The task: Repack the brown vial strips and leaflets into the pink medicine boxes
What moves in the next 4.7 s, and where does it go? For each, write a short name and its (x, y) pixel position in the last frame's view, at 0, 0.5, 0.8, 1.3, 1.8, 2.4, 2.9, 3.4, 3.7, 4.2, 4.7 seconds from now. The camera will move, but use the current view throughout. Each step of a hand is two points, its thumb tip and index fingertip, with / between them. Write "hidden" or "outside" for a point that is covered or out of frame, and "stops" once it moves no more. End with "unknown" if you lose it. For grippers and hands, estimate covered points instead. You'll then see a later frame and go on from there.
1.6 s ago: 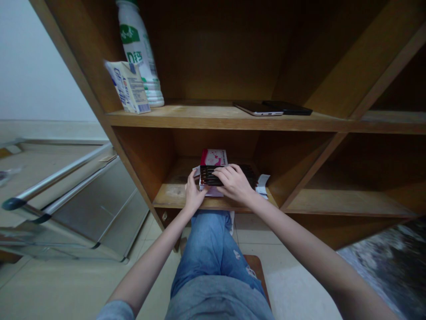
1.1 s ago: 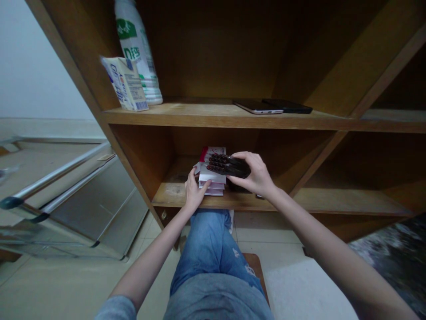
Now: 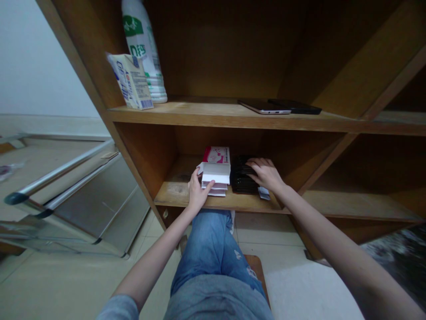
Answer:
folded white leaflet: hidden hidden hidden hidden hidden hidden (260, 176) (274, 172) (270, 181) stops
right hand: (249, 173)/(246, 165) (247, 176)/(245, 167) (249, 177)/(246, 169) (219, 181)/(216, 177) (207, 171)/(210, 171) (213, 175)/(211, 175) (278, 180)/(276, 178) (276, 194)/(280, 189) (262, 202)/(263, 194) (258, 202)/(260, 195) (275, 172)/(264, 169)

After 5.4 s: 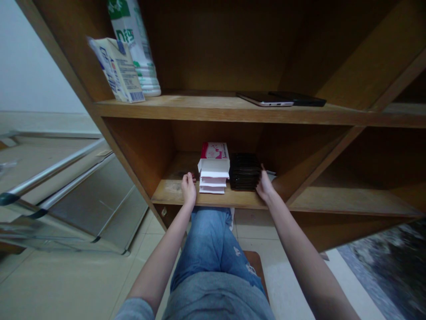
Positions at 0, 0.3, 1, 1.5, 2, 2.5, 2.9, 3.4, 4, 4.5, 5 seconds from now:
bundle of brown vial strips: (245, 163) (241, 163) (231, 162) (231, 161) (231, 161) (231, 161) (232, 162) (238, 162) (237, 163) (240, 165) (237, 189)
pink and white medicine box: (215, 156) (215, 156) (204, 156) stops
pink and white medicine box: (214, 181) (214, 181) (204, 180) (208, 178) stops
stack of brown vial strips: (244, 180) (240, 179) (230, 179) (233, 178) (234, 178) (234, 178) (235, 178) (241, 179) (240, 176) stops
left hand: (189, 173)/(193, 176) (189, 173)/(194, 175) (184, 174)/(192, 174) (208, 191)/(207, 188) (229, 192)/(221, 185) (232, 193)/(223, 185) (233, 194)/(220, 186) (237, 197)/(226, 189) (240, 179)/(222, 170) (238, 177)/(229, 168) (223, 200)/(220, 201)
right hand: (263, 163)/(247, 167) (257, 162)/(243, 166) (246, 162)/(233, 166) (243, 173)/(241, 171) (242, 174)/(242, 170) (243, 175)/(242, 170) (244, 176)/(243, 175) (250, 176)/(249, 176) (252, 160)/(246, 162) (252, 163)/(248, 164) (250, 192)/(246, 187)

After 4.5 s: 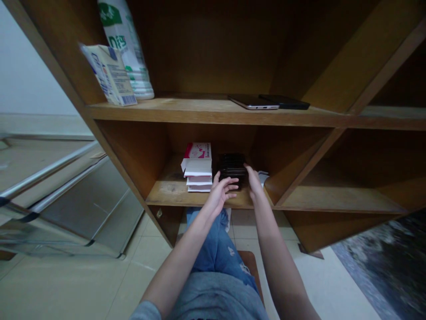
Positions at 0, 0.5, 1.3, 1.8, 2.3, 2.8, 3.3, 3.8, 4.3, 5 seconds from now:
bundle of brown vial strips: (232, 165) (228, 189) (216, 192) (209, 205) (212, 207) (214, 209) (218, 199) (207, 200) (201, 201) (201, 201)
folded white leaflet: (264, 177) (264, 177) (264, 177) (264, 177) (264, 177) (264, 177) (264, 177) (264, 177) (257, 182) (256, 183)
left hand: (230, 178)/(222, 169) (215, 200)/(213, 201) (208, 206)/(199, 192) (199, 206)/(195, 195) (198, 203)/(194, 191) (199, 203)/(193, 187) (205, 208)/(198, 192) (199, 200)/(202, 195) (194, 202)/(197, 196) (195, 201)/(196, 196)
right hand: (245, 164)/(241, 165) (241, 192)/(238, 187) (216, 206)/(226, 183) (212, 208)/(214, 193) (223, 200)/(222, 187) (223, 201)/(224, 186) (213, 211)/(215, 198) (214, 205)/(211, 197) (264, 178)/(267, 173) (262, 178)/(260, 178)

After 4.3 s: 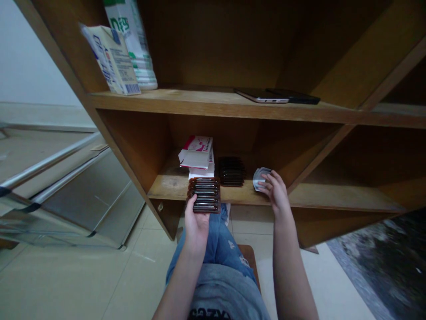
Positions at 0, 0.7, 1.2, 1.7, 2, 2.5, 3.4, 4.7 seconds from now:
bundle of brown vial strips: (204, 195) (204, 195) (223, 202) (213, 201) (207, 200) (217, 200) (213, 200) (211, 197)
folded white leaflet: (260, 178) (259, 179) (244, 174) (239, 178) (231, 182) (228, 177) (217, 184) (219, 186)
left hand: (197, 195)/(200, 190) (198, 195)/(199, 190) (214, 200)/(214, 193) (200, 199)/(205, 194) (196, 197)/(200, 193) (206, 198)/(206, 190) (206, 198)/(206, 193) (202, 201)/(197, 196)
right hand: (267, 174)/(270, 169) (265, 174)/(263, 174) (247, 191)/(250, 175) (248, 188)/(249, 184) (243, 179)/(242, 180) (229, 171)/(227, 173) (219, 195)/(212, 195) (220, 195)/(219, 188)

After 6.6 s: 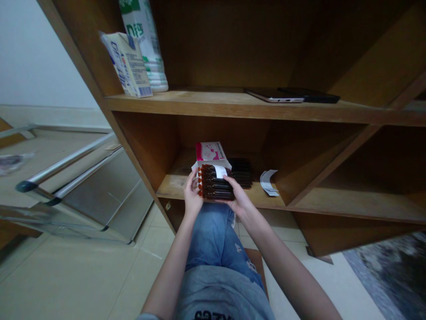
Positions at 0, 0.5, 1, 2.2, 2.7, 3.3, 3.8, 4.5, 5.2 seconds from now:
bundle of brown vial strips: (216, 182) (215, 180) (216, 182) (227, 190) (227, 186) (228, 184) (223, 213) (234, 213) (246, 227)
pink and white medicine box: (212, 154) (212, 154) (211, 153) (220, 148) (219, 149) (221, 158) (210, 174) (220, 180) (236, 205)
folded white leaflet: (220, 172) (218, 170) (220, 170) (236, 178) (233, 173) (232, 172) (223, 199) hidden hidden
left hand: (209, 186)/(197, 169) (207, 188)/(195, 170) (207, 188)/(197, 172) (216, 195)/(208, 176) (211, 194)/(202, 175) (210, 197)/(194, 172) (204, 184)/(196, 172) (215, 190)/(211, 181) (226, 209)/(232, 209)
right hand: (223, 177)/(221, 174) (221, 173)/(218, 175) (222, 175)/(221, 174) (236, 187)/(235, 176) (235, 181)/(236, 169) (234, 178)/(235, 176) (226, 201)/(228, 187) (246, 208)/(237, 192) (251, 236)/(248, 221)

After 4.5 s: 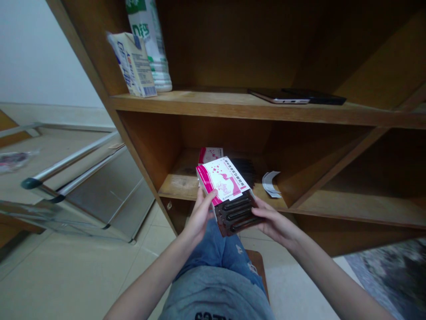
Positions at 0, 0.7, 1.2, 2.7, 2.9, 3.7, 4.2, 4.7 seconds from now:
bundle of brown vial strips: (236, 213) (248, 228) (237, 210) (228, 206) (227, 206) hidden hidden hidden
pink and white medicine box: (222, 180) (238, 206) (235, 200) (229, 196) (228, 196) (230, 199) stops
left hand: (217, 190)/(213, 182) (228, 209)/(234, 209) (224, 197)/(233, 201) (217, 216)/(215, 204) (218, 206)/(211, 201) (221, 203)/(214, 198) (223, 201)/(216, 199) (222, 203)/(216, 201)
right hand: (249, 209)/(239, 193) (253, 237)/(250, 222) (252, 219)/(252, 224) (240, 208)/(242, 194) (246, 208)/(243, 196) (243, 208)/(245, 197) (241, 210)/(244, 198) (240, 212)/(244, 199)

